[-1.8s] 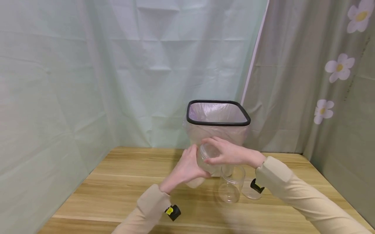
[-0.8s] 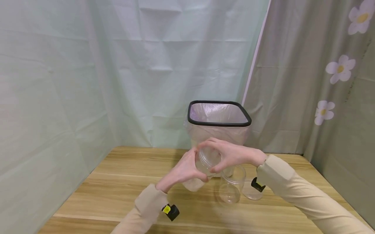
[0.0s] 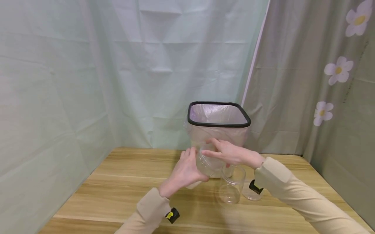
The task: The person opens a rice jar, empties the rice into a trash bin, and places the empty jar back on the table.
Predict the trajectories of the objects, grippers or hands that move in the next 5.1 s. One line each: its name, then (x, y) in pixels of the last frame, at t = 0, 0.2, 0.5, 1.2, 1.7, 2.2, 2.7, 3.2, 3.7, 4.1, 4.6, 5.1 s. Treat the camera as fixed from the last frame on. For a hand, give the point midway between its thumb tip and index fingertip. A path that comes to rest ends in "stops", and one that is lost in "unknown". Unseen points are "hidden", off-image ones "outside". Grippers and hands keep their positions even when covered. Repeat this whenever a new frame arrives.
right hand: (198, 148) (198, 151) (197, 154) (197, 159) (197, 164) (194, 159) (199, 145) (196, 152) (195, 155) (196, 160) (198, 165) (197, 150)

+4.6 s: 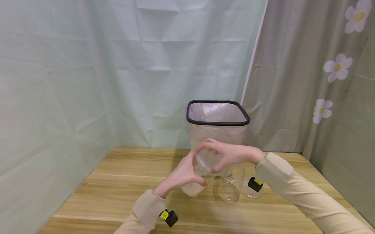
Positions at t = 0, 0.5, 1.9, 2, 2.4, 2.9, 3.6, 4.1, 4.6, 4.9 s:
clear plastic rice jar: (198, 174) (198, 170) (192, 173) (190, 172) (182, 169) (174, 162) (169, 153) (167, 147) stops
clear round jar lid: (207, 160) (208, 159) (204, 157) (205, 155) (207, 155) (204, 158) (198, 167) (197, 174) (198, 184) (198, 187)
left hand: (197, 171) (195, 169) (190, 171) (188, 170) (179, 166) (168, 162) (163, 151) (161, 146) stops
right hand: (197, 164) (196, 148) (193, 158) (194, 157) (195, 156) (192, 161) (186, 170) (185, 177) (186, 188) (187, 192)

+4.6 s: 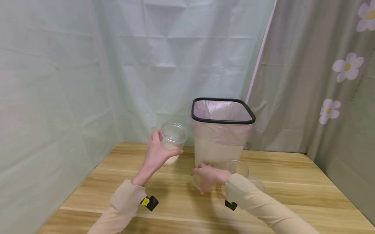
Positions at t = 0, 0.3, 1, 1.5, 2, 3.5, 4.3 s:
clear plastic rice jar: (172, 143) (172, 141) (173, 142) (173, 138) (174, 138) (174, 130) hidden
left hand: (166, 142) (166, 140) (167, 140) (168, 137) (169, 137) (168, 130) unknown
right hand: (190, 186) (190, 189) (191, 192) (191, 192) (189, 190) (195, 138) unknown

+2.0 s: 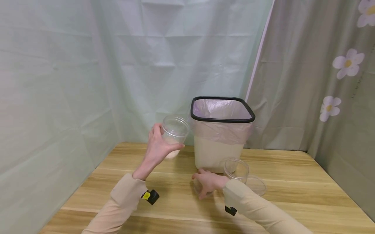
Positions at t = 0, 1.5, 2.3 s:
right hand: (190, 189) (195, 138) unknown

